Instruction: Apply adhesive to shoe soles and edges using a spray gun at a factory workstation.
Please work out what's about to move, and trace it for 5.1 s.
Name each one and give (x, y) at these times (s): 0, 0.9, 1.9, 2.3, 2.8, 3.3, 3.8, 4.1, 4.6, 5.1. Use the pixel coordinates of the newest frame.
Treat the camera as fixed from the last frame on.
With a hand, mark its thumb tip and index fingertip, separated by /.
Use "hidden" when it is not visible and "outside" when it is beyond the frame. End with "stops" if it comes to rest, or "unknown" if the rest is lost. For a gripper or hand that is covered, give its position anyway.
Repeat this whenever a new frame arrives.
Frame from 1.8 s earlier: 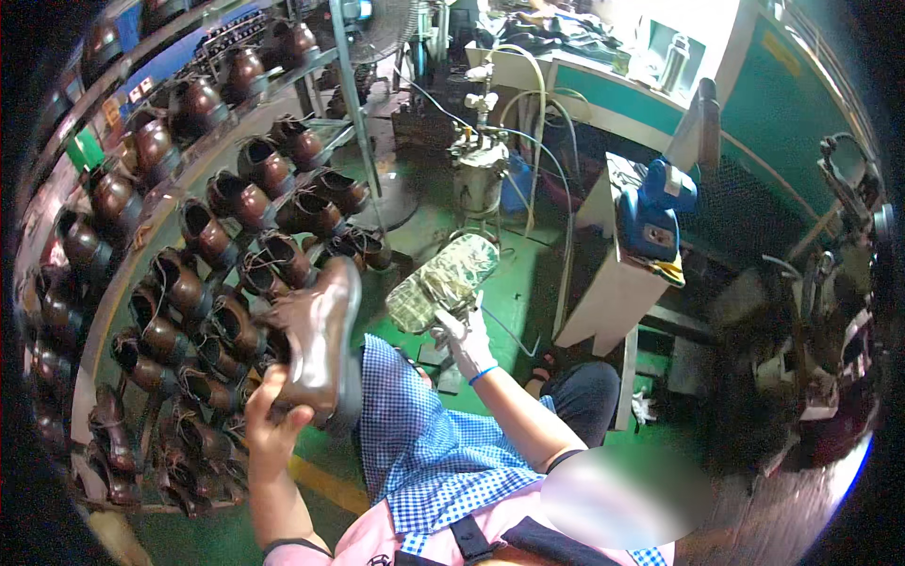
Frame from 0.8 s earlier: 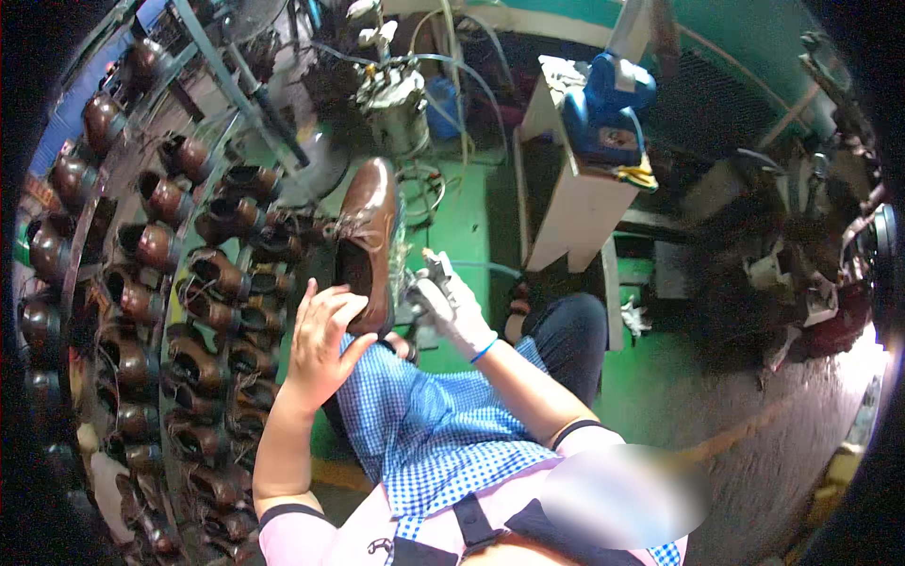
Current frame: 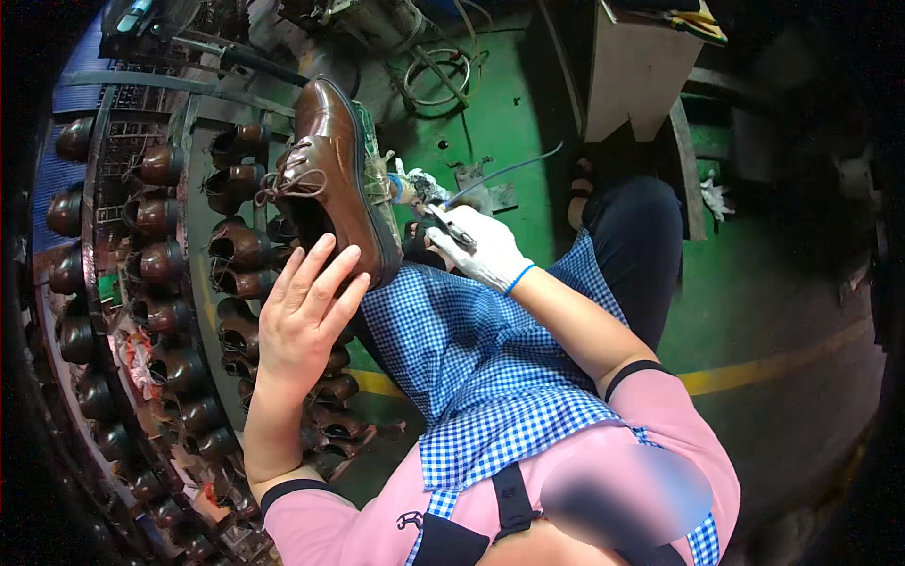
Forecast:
brown leather lace-up shoe: (334, 181) (330, 181) (331, 188) (340, 191) (350, 188) (361, 185) (374, 149) (357, 172) (329, 195) (324, 191)
metal adhesive spray gun: (450, 229) (443, 236) (447, 253) (469, 257) (489, 251) (504, 228) (486, 172) (457, 138) (415, 154) (411, 188)
tape-wrapped swivel shoe stand: (373, 177) (373, 177) (371, 171) (374, 172) (375, 163) (367, 151) (375, 148) (379, 147) stops
left hand: (337, 303)/(363, 275) (329, 303)/(364, 280) (340, 298)/(361, 277) (346, 286)/(371, 261) (368, 271)/(389, 222) (385, 235)/(403, 166) (395, 153)/(388, 83) (381, 107)/(350, 67) (347, 87)/(305, 82) (291, 105)/(269, 89)
right hand: (430, 239)/(435, 225) (417, 254)/(422, 247) (422, 276)/(439, 265) (447, 281)/(458, 265) (465, 277)/(480, 261) (473, 249)/(489, 239) (456, 188)/(467, 177) (427, 153)/(443, 145) (391, 168)/(409, 161) (391, 201)/(413, 197)

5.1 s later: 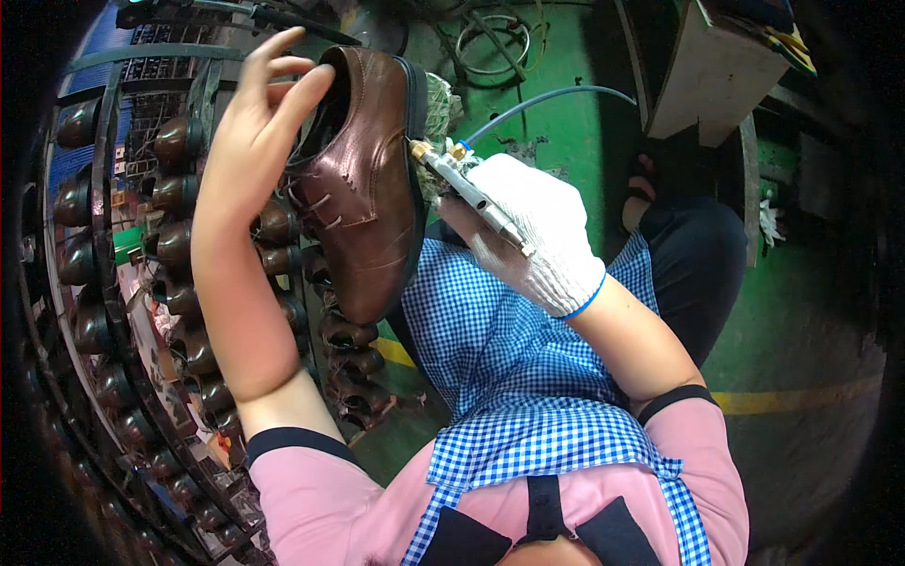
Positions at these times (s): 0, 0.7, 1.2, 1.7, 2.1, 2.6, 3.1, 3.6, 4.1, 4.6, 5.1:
brown leather lace-up shoe: (365, 184) (364, 193) (367, 205) (386, 206) (400, 204) (426, 191) (453, 134) (365, 173) (361, 179) (360, 184) (354, 189)
metal adhesive spray gun: (471, 194) (480, 227) (515, 281) (545, 315) (568, 311) (597, 287) (579, 173) (498, 123) (476, 165) (462, 228) (462, 282)
tape-wrapped swivel shoe stand: (437, 127) (423, 133) (407, 134) (393, 127) (385, 124) (371, 136) (400, 167) (423, 192) (417, 183) (415, 153) (410, 166)
left hand: (323, 82)/(297, 59) (356, 323)/(357, 302) (378, 325)/(382, 310) (403, 308)/(404, 292) (423, 288)/(433, 269) (450, 244)/(465, 180) (466, 135)/(448, 76) (422, 69)/(384, 47) (397, 65)/(355, 54) (384, 63)/(346, 60) (375, 64)/(341, 63)
right hand: (445, 208)/(471, 203) (461, 240)/(468, 221) (496, 292)/(504, 267) (517, 332)/(533, 313) (546, 323)/(558, 305) (565, 295)/(581, 277) (546, 188)/(561, 173) (467, 133)/(481, 121) (454, 172)/(462, 152) (445, 238)/(451, 217) (437, 295)/(459, 278)

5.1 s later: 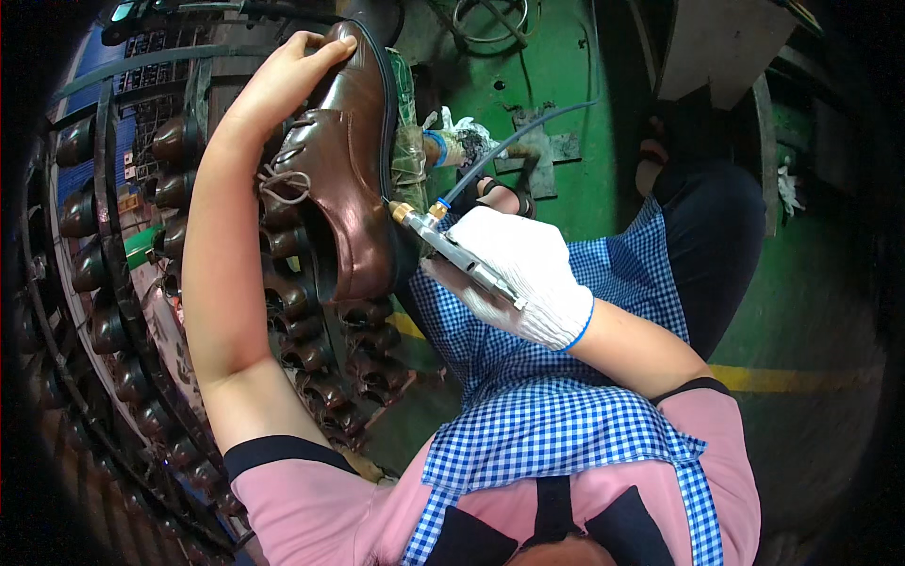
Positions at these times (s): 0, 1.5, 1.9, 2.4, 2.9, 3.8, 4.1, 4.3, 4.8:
brown leather lace-up shoe: (346, 167) (367, 164) (364, 149) (365, 148) (364, 150) (366, 156) (347, 170) (364, 178) (314, 190)
metal adhesive spray gun: (455, 252) (523, 171) (530, 175) (492, 145) (480, 143) (505, 185) (559, 176) (601, 171) (598, 128)
tape-wrapped swivel shoe stand: (406, 139) hidden hidden hidden hidden (404, 192) stops
left hand: (352, 42)/(323, 45) (332, 132)/(287, 130) (359, 138)/(300, 131) (356, 136)/(295, 128) (355, 138)/(295, 130) (357, 130)/(301, 125) (339, 148)/(287, 134) (368, 161)/(296, 141) (398, 241)/(385, 232)
right hand: (430, 267)/(451, 248) (499, 178)/(499, 148) (501, 180)/(508, 175) (461, 167)/(463, 132) (451, 162)/(454, 135) (485, 192)/(484, 165) (537, 183)/(536, 154) (582, 173)/(577, 148) (578, 134)/(567, 104)

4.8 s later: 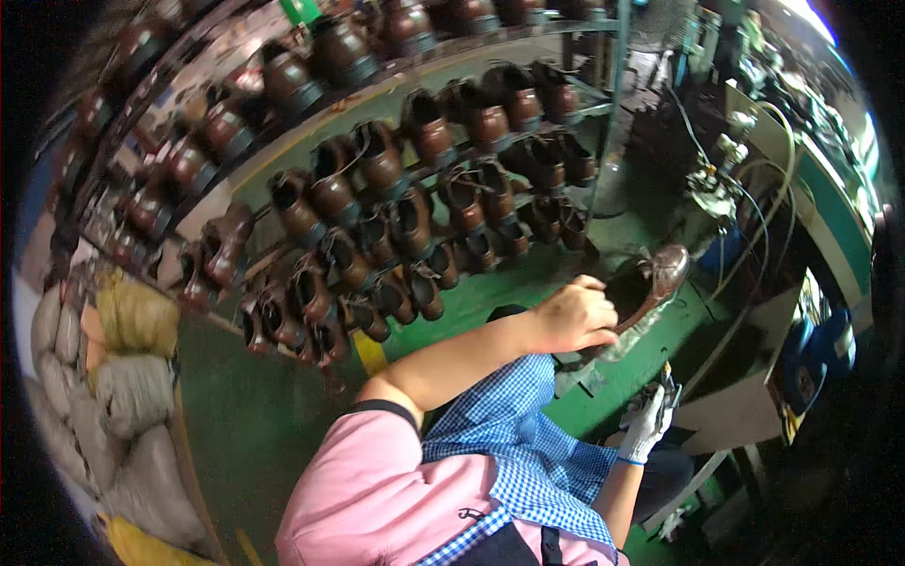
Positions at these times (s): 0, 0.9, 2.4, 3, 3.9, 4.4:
brown leather lace-up shoe: (639, 287) (254, 236) (251, 220) (251, 220) hidden hidden
brown leather lace-up shoe: (297, 209) (297, 209) (317, 224) (646, 292) (657, 296) (656, 297)
metal adhesive spray gun: (666, 393) (676, 370) (663, 365) (640, 371) (645, 394) (644, 379)
tape-wrapped swivel shoe stand: (622, 337) (622, 337) (638, 302) (622, 357) (646, 338) (646, 338)
left hand: (614, 342)/(604, 329) (254, 243)/(251, 250) (309, 283)/(284, 250) (609, 354)/(613, 337) (591, 342)/(615, 345) (592, 337)/(613, 344)
right hand: (659, 387)/(666, 372) (663, 360)/(674, 345) (646, 345)/(668, 336) (619, 364)/(636, 346) (640, 388)/(632, 384) (635, 372)/(633, 368)

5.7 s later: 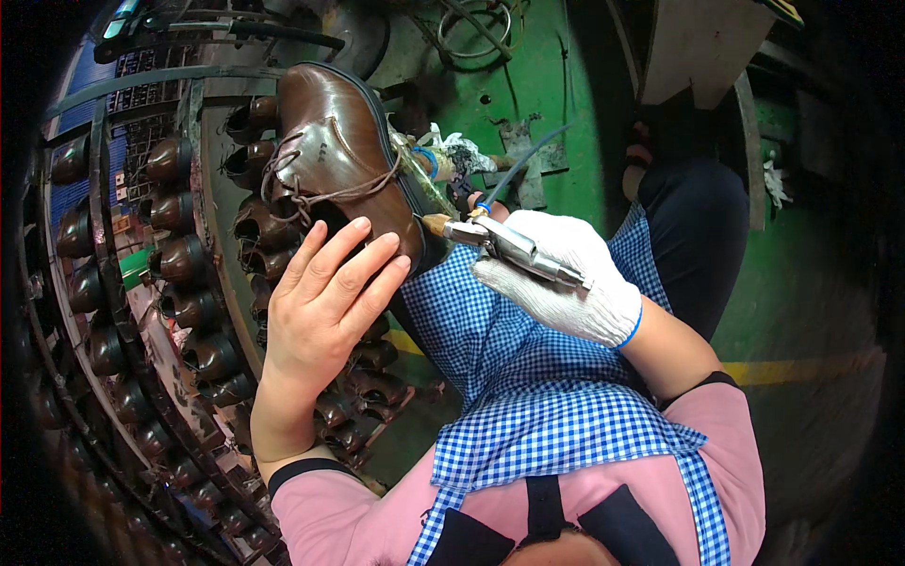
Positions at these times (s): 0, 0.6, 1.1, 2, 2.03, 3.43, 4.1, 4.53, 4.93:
brown leather lace-up shoe: hidden (357, 179) (381, 160) (345, 197) (346, 197) (347, 173) (360, 220) (379, 217) (392, 188)
metal adhesive spray gun: (506, 246) (535, 248) (546, 191) (456, 109) (456, 109) (441, 224) (510, 240) (567, 277) (598, 281)
tape-wrapped swivel shoe stand: hidden (428, 157) (438, 119) (401, 202) (402, 202) (411, 153) (396, 164) (408, 159) (426, 136)
right hand: (474, 276)/(486, 248) (497, 277)/(513, 256) (504, 211)/(514, 191) (418, 129)/(438, 124) (418, 132)/(438, 127) (421, 241)/(425, 221) (482, 270)/(500, 249) (539, 307)/(552, 281) (565, 306)/(579, 282)

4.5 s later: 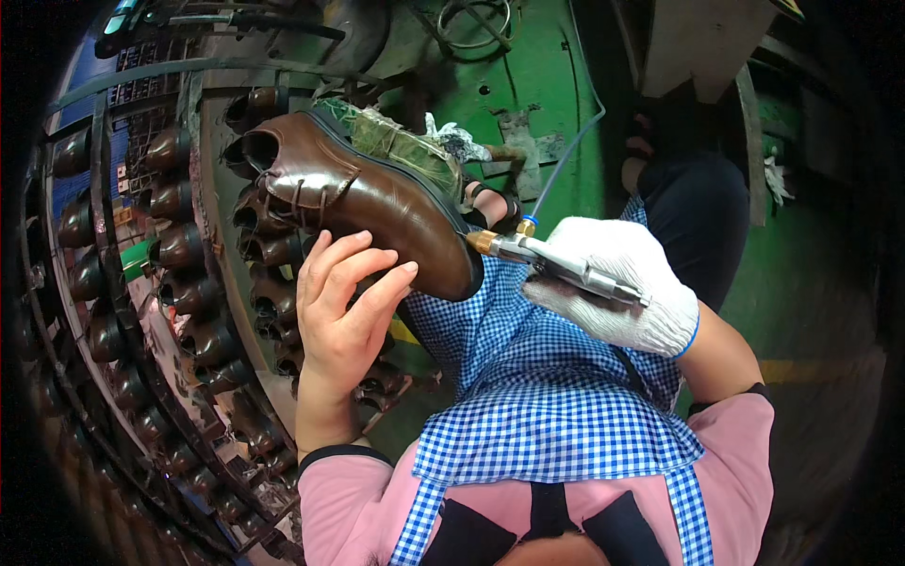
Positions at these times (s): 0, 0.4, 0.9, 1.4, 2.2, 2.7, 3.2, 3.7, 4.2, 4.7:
brown leather lace-up shoe: (368, 202) (379, 173) (397, 163) (402, 114) (341, 136) (333, 152) (336, 156) (341, 156) (342, 150) (400, 118)
metal adhesive spray gun: (554, 263) (585, 267) (600, 234) (584, 151) (468, 102) (447, 154) (440, 182) (435, 238) (518, 165) (480, 172)
tape-wrapped swivel shoe stand: (396, 146) (413, 122) (420, 101) (405, 150) (390, 207) (402, 212) (409, 207) (408, 193) (409, 190) hidden
left hand: (397, 289)/(407, 269) (407, 251)/(423, 198) (424, 217)/(422, 131) (431, 133)/(391, 66) (379, 44)/(321, 56) (358, 44)/(302, 61) (353, 45)/(298, 60) (350, 48)/(294, 62) (354, 53)/(304, 58) (422, 126)/(402, 57)
right hand: (525, 292)/(539, 266) (551, 291)/(566, 268) (563, 250)/(578, 235) (550, 168)/(557, 154) (434, 119)/(443, 99) (421, 169)/(425, 141) (425, 194)/(428, 174) (426, 247)/(429, 231) (481, 188)/(489, 163) (463, 179)/(467, 167)

